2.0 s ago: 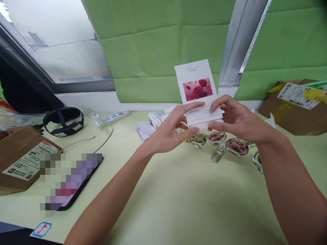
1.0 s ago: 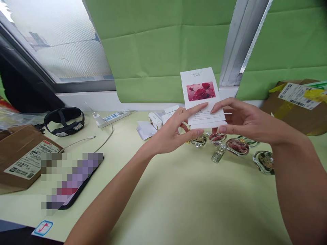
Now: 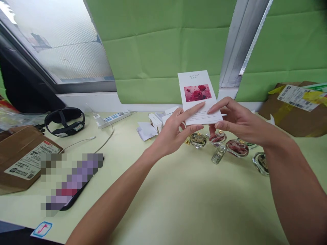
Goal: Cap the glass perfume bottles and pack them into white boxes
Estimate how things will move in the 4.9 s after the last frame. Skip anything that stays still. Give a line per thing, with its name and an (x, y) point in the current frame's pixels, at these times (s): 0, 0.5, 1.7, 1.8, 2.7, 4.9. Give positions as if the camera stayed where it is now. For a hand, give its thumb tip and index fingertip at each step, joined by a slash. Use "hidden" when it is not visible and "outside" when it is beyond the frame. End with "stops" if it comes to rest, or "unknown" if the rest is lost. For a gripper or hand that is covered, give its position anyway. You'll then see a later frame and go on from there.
white perfume box with rose picture: (199, 98) (199, 97) (204, 100) (205, 98) (190, 138) (184, 155)
left hand: (203, 128)/(206, 104) (202, 126)/(206, 103) (200, 131)/(205, 107) (199, 131)/(206, 107) (190, 129)/(192, 108) (176, 144)/(191, 137)
right hand: (215, 126)/(211, 115) (214, 125)/(211, 114) (219, 126)/(217, 87) (220, 124)/(216, 90) (204, 147)/(189, 126) unknown

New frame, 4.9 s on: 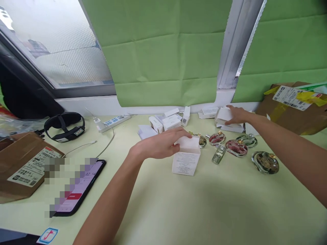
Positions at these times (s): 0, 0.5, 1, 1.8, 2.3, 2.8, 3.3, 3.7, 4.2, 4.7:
white perfume box with rose picture: (186, 157) (186, 177) (186, 177) (187, 178) (186, 150) (188, 156) (189, 156) stops
plain white cardboard inner sleeve: hidden (210, 143) (201, 140) (202, 125) (203, 121) (195, 122) (195, 132) (191, 136) stops
left hand: (178, 146)/(192, 139) (180, 154)/(185, 151) (192, 129)/(196, 123) (180, 173)/(177, 167) (188, 145)/(185, 147) (185, 150)/(195, 137) (184, 153)/(190, 144) (184, 155)/(191, 151) (187, 153)/(192, 142) (188, 152)/(194, 139)

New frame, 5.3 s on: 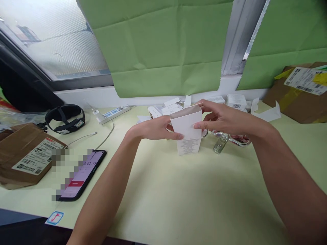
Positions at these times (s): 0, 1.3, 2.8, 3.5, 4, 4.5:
white perfume box with rose picture: (189, 144) (192, 140) (192, 142) (192, 143) (189, 142) (178, 159)
plain white cardboard inner sleeve: (186, 122) (192, 128) (190, 132) (190, 132) hidden hidden
left hand: (184, 138)/(189, 128) (190, 135)/(195, 125) (191, 140)/(198, 130) (190, 139)/(195, 130) (187, 134)/(192, 120) (170, 141)/(177, 137)
right hand: (199, 128)/(189, 113) (195, 132)/(193, 129) (193, 134)/(194, 137) (191, 131)/(193, 134) (207, 114)/(208, 110) (231, 126)/(224, 111)

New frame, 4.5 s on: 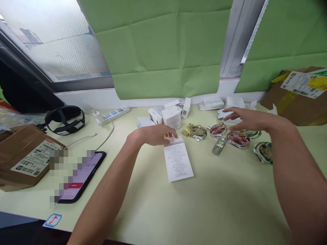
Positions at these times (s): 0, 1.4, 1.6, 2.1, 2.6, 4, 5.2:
white perfume box with rose picture: (178, 160) (170, 163) stops
round glass perfume bottle with pink label: (218, 130) (225, 112) (227, 111) (223, 114) (195, 148) (193, 156) (190, 151)
left hand: (170, 143)/(177, 139) (187, 142)/(191, 136) (187, 141)/(191, 130) (189, 141)/(192, 140) (187, 130)/(188, 133) (195, 149)/(197, 153) (188, 142)/(190, 143)
right hand: (229, 128)/(223, 113) (225, 113)/(230, 92) (227, 112)/(229, 91) (223, 117)/(223, 97) (197, 149)/(192, 128) (189, 167)/(195, 133) (193, 161)/(187, 145)

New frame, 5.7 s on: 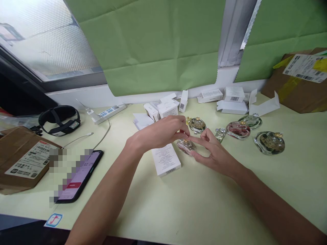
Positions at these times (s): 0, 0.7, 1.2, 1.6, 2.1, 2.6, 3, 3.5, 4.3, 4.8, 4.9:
gold bottle cap: hidden hidden hidden (181, 126) (179, 126) (186, 129) (185, 132) (187, 137) stops
left hand: (187, 134)/(188, 141) (182, 127)/(184, 129) (177, 131)/(186, 127) (175, 131)/(183, 128) (176, 131)/(181, 129) (188, 133)/(194, 125) (188, 137)/(198, 127) (191, 132)/(191, 136) (189, 134)/(189, 138) (164, 145)/(159, 142) (163, 150)/(159, 146)
right hand: (193, 152)/(184, 139) (201, 148)/(184, 138) (189, 154)/(188, 131) (194, 148)/(185, 135) (193, 147)/(186, 132) (192, 146)/(192, 125) (193, 149)/(186, 132) (193, 148)/(185, 134) (193, 149)/(185, 135) (190, 145)/(190, 135) (190, 145)/(189, 139)

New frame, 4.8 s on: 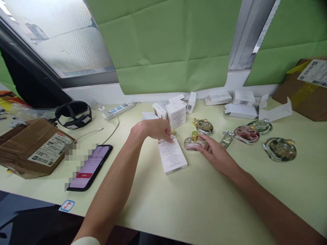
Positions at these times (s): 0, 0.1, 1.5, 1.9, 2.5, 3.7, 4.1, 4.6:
white perfume box with rose picture: (172, 154) (172, 155) (192, 132) (193, 135) (195, 137) stops
round glass perfume bottle with pink label: (195, 144) (195, 143) (200, 110) (198, 113) (196, 118) (192, 123) (193, 123) (193, 126)
gold bottle cap: (195, 136) (194, 136) (205, 93) (201, 98) (196, 105) (190, 116) (193, 117) (193, 121)
left hand: (172, 143)/(167, 141) (171, 148)/(166, 144) (189, 126)/(194, 130) (190, 128)/(191, 125) (191, 130)/(190, 128) (198, 129)/(190, 127) (196, 131)/(189, 128) (193, 134)/(192, 131)
right hand: (197, 146)/(197, 136) (197, 145)/(196, 140) (205, 110)/(203, 105) unknown

